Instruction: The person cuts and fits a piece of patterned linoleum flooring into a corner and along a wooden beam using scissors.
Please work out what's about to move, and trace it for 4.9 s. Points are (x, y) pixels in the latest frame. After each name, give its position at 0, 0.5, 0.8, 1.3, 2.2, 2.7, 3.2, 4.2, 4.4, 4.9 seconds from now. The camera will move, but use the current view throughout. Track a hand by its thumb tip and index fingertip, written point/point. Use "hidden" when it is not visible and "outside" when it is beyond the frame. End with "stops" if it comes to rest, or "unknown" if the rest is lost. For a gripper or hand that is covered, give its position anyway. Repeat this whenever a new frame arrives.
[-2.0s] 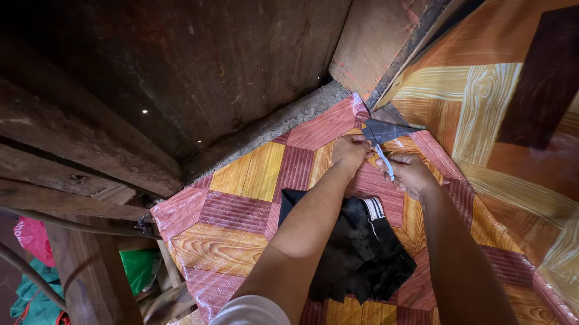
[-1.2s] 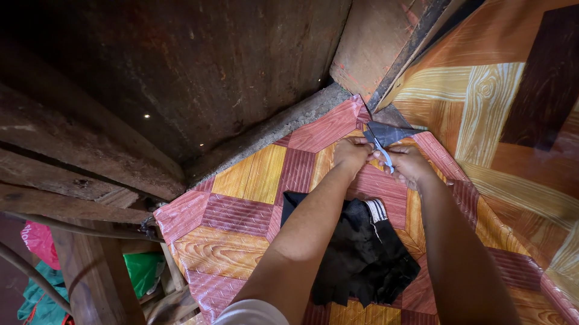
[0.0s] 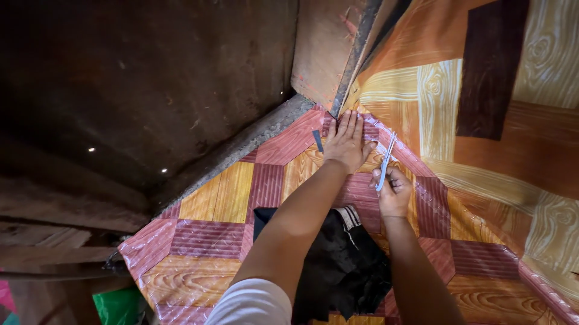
scissors with pale blue handles: (386, 161) (386, 161) (388, 161) (389, 161) (385, 159) (368, 169) (294, 179) (300, 158) (263, 176) (185, 239)
black cloth with white stripes: (339, 264) (339, 264) (339, 264) (339, 264) (339, 264) (339, 264) (339, 264) (369, 230) (363, 195) (260, 253)
red and yellow patterned linoleum sheet: (312, 203) (310, 202) (311, 203) (309, 201) (334, 193) (370, 266) stops
small linoleum offcut strip: (318, 140) (318, 140) (318, 140) (318, 140) (299, 138) hidden hidden hidden hidden hidden
left hand: (374, 142)/(359, 115) (384, 137)/(365, 114) (382, 141)/(360, 113) (375, 156)/(362, 130) (343, 162)/(326, 136) (344, 201)/(342, 173) (304, 182)/(312, 183) (288, 172)/(289, 161) (271, 190)/(263, 182) (212, 244)/(195, 245)
right hand: (376, 171)/(375, 175) (375, 172)/(376, 175) (378, 171)/(377, 174) (378, 170)/(378, 174) (375, 169)/(374, 168) (360, 181)/(366, 181) (307, 227)/(310, 203) (352, 242)/(366, 209) (328, 195)/(373, 168) (229, 293)/(223, 249)

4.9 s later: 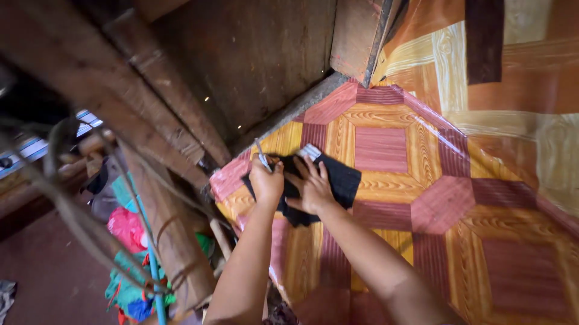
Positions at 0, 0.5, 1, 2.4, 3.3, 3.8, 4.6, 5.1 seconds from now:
scissors with pale blue handles: (262, 157) (239, 218) (247, 264) (236, 240) (225, 244) (291, 279) outside outside
black cloth with white stripes: (309, 185) (312, 210) (310, 259) (280, 163) (273, 209) (344, 281) outside outside
left hand: (280, 163)/(269, 161) (260, 222)/(246, 223) (254, 291)/(254, 278) (245, 257)/(234, 235) (239, 258)/(231, 239) (292, 300)/(291, 272) outside outside
right hand: (290, 203)/(285, 172) (319, 217)/(312, 197) (296, 291)/(276, 270) (261, 190)/(252, 169) (266, 255)/(250, 238) (314, 308)/(315, 278) outside outside

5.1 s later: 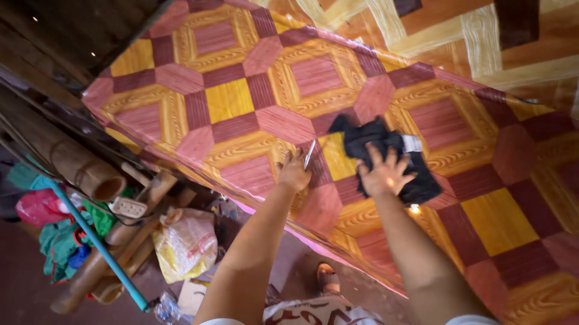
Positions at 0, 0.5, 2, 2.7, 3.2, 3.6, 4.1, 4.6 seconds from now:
scissors with pale blue handles: (308, 156) (370, 158) outside outside outside outside outside outside
black cloth with white stripes: (387, 159) (391, 182) (524, 216) (545, 210) (513, 214) stops
red and yellow patterned linoleum sheet: (339, 149) (339, 149) (339, 149) (339, 149) (339, 149) (339, 149) (369, 175) (369, 179)
left hand: (307, 173)/(305, 152) (362, 170)/(360, 150) (531, 214)/(524, 189) (567, 202)/(556, 182) outside/(567, 165) outside (524, 118)/(511, 113) (529, 114)/(513, 101)
right hand: (359, 163)/(371, 145) (370, 200)/(376, 176) (536, 232)/(551, 208) (548, 218)/(566, 197) outside outside (573, 177)/outside (578, 176)/outside

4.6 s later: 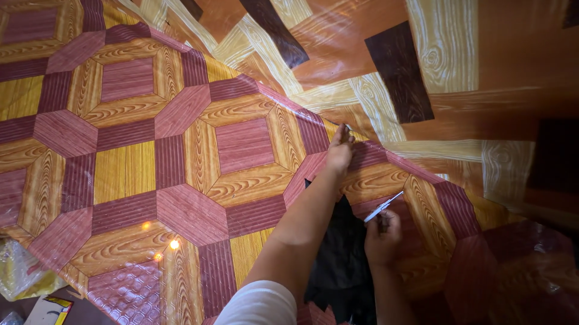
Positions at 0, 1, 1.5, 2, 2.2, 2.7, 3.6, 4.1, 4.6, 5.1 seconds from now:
scissors with pale blue handles: (381, 209) (334, 187) stops
left hand: (350, 142)/(342, 126) (332, 126)/(330, 123) (325, 128)/(325, 126) (329, 129)/(327, 126) (328, 130)/(326, 128) (327, 131)/(325, 127) (330, 135)/(325, 132) (327, 144)/(324, 140) (328, 134)/(327, 137) (326, 134)/(320, 137)
right hand: (371, 216)/(378, 212) (356, 146)/(360, 138) (344, 137)/(345, 132) (341, 139)/(343, 138) (341, 138)/(340, 138) (342, 137)/(350, 134) (340, 141)/(346, 139) stops

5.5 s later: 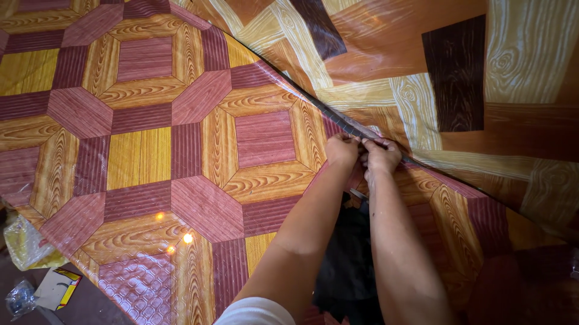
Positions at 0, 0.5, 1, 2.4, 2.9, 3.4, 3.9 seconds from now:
left hand: (359, 138)/(352, 139) (354, 135)/(353, 136) (349, 131)/(347, 132) (342, 128)/(349, 136) (348, 131)/(350, 134) stops

